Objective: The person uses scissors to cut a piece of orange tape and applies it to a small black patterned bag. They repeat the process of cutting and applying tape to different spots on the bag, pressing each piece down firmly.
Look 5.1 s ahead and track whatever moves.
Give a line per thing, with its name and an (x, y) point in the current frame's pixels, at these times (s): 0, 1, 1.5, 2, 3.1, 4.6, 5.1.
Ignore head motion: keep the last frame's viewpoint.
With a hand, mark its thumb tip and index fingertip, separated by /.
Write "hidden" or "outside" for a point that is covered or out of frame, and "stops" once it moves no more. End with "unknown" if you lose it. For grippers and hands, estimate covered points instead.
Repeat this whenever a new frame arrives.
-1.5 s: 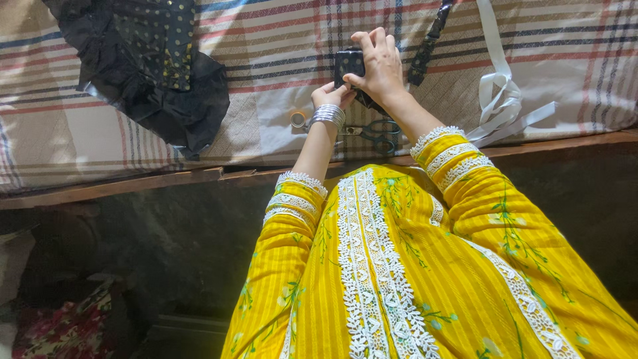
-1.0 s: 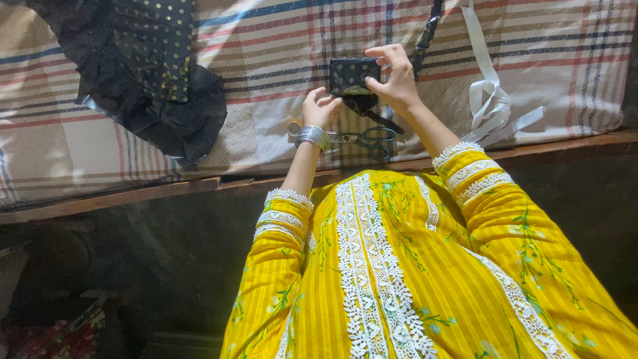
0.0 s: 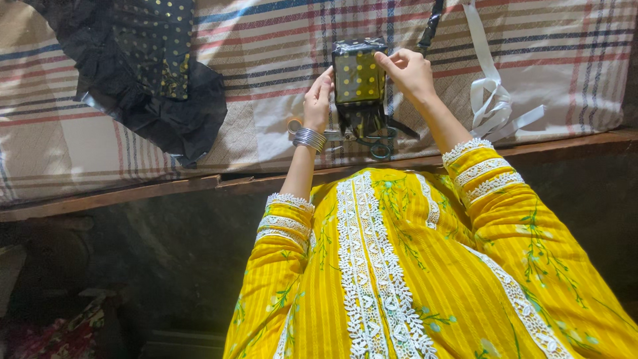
small box wrapped in black polka-dot paper: (359, 82) (359, 91) (360, 77) (360, 81) (354, 77) (348, 66) (349, 67)
left hand: (326, 78)/(332, 67) (328, 83)/(340, 91) (330, 75)/(331, 81) (338, 77)/(335, 67) (319, 101)/(302, 79) (339, 83)/(331, 78) (329, 81)/(332, 73)
right hand: (377, 57)/(388, 64) (372, 60)/(380, 81) (383, 48)/(389, 71) (381, 68)/(380, 58) (395, 81)/(401, 62) (362, 74)/(372, 70) (361, 77)/(368, 68)

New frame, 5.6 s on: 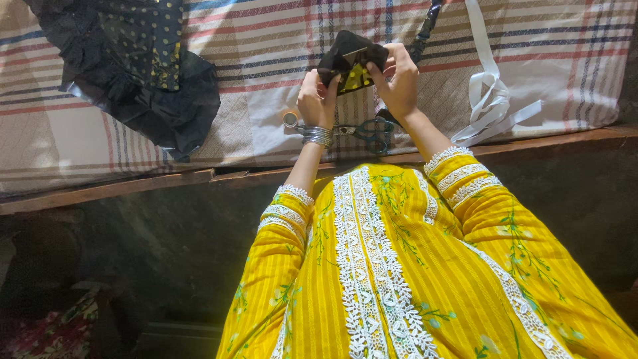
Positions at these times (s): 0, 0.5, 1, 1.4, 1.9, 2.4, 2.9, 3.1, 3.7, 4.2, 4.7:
small box wrapped in black polka-dot paper: (352, 64) (349, 66) (349, 68) (358, 68) (352, 59) (343, 66) (341, 63) (335, 65) (337, 65) (336, 57) (329, 55)
left hand: (338, 74)/(328, 77) (318, 81)/(317, 77) (347, 108)/(316, 81) (354, 118)/(327, 77) (353, 96)/(308, 48) (342, 91)/(317, 74) (335, 90)/(327, 70) (325, 84)/(314, 89) (319, 75)/(306, 82) (343, 86)/(344, 72) (351, 90)/(345, 64)
right hand: (368, 62)/(379, 51) (372, 73)/(370, 46) (376, 81)/(374, 59) (387, 91)/(381, 49) (363, 86)/(375, 78) (354, 89)/(366, 86) (360, 99)/(344, 83) (354, 99)/(342, 88) (353, 102)/(349, 89) (354, 105)/(352, 96) (353, 110)/(352, 102)

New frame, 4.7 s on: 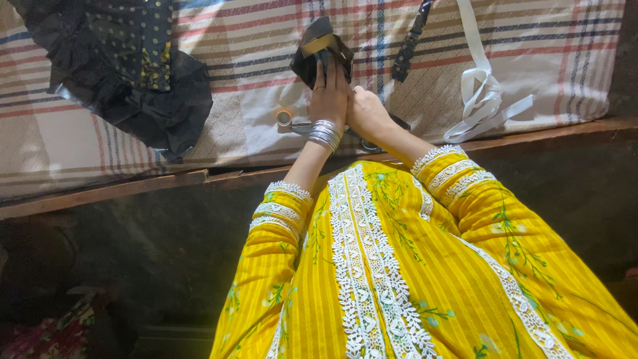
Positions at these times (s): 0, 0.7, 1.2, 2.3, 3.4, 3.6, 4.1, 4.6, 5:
left hand: (345, 89)/(338, 62) (337, 86)/(339, 59) (338, 87)/(337, 57) (344, 88)/(341, 60) (330, 81)/(331, 54) (318, 68)/(310, 59) (303, 67)/(301, 66) (320, 75)/(304, 83) (315, 70)/(309, 69)
right hand: (347, 108)/(346, 100) (352, 49)/(341, 31) (341, 41)/(364, 35) (337, 34)/(342, 31) (350, 111)/(339, 88) (352, 113)/(326, 81) stops

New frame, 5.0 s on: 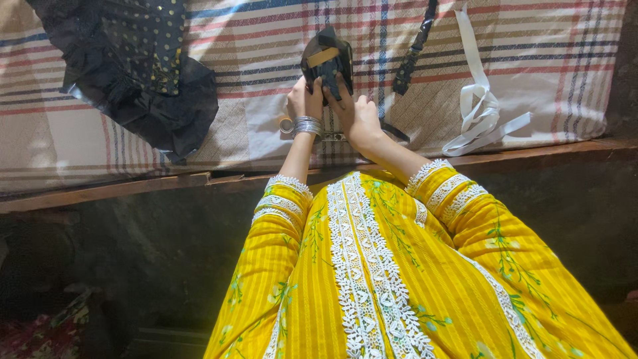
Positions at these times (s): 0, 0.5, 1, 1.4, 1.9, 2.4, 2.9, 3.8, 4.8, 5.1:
small orange tape roll: (285, 125) (285, 125) (285, 125) (285, 125) (285, 125) (283, 121) (274, 113) (338, 149) (337, 145) (339, 150)
dark-handled metal scissors: (338, 137) (338, 137) (338, 137) (334, 137) (337, 137) (338, 136) (338, 137) (309, 153) stops
left hand: (318, 78)/(313, 77) (328, 97)/(315, 103) (261, 124)/(260, 123) (278, 129)/(274, 130) (284, 133)/(280, 135) (280, 139)/(281, 123) (277, 121)/(273, 118) (329, 164)/(336, 152) (333, 161)/(338, 149) (329, 160)/(334, 156)
right hand: (350, 119)/(325, 88) (348, 116)/(327, 91) (346, 119)/(325, 92) (364, 143)/(358, 135) (369, 141)/(361, 133) (371, 148)/(363, 133) (374, 142)/(366, 131) (352, 147)/(341, 147) (350, 151)/(341, 138) (346, 155)/(335, 141)

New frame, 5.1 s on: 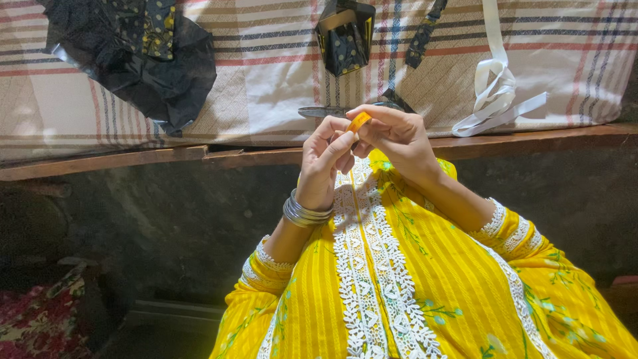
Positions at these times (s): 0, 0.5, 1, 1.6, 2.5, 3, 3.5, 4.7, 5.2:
small orange tape roll: (359, 123) (355, 131) (359, 124) (356, 131) (362, 131) (363, 137) (356, 130) (363, 127) (361, 128)
right hand: (363, 131)/(352, 115) (358, 138)/(348, 124) (365, 130)/(354, 124) (360, 138)/(361, 123) (373, 138)/(365, 121) (370, 137)/(365, 122) (359, 137)/(353, 123) (365, 128)/(357, 118) (365, 131)/(357, 119)

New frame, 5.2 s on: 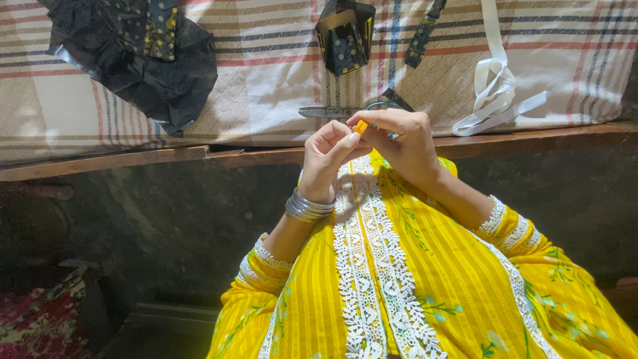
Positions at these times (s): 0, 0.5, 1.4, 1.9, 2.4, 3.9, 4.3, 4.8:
small orange tape roll: (361, 128) (359, 125) (361, 129) (351, 116) (354, 128) (357, 130) (364, 115) (358, 125)
left hand: (353, 135)/(356, 137) (351, 134)/(355, 134) (351, 134)/(354, 137) (339, 127)/(344, 119) (342, 133)/(349, 123) (344, 127)/(353, 129) (360, 134)/(369, 120) (353, 129)/(364, 129)
right hand: (365, 131)/(356, 119) (363, 129)/(356, 118) (365, 131)/(357, 118) (357, 143)/(361, 120) (368, 133)/(360, 121) (370, 127)/(357, 119) (374, 116)/(362, 110) (367, 122)/(363, 129)

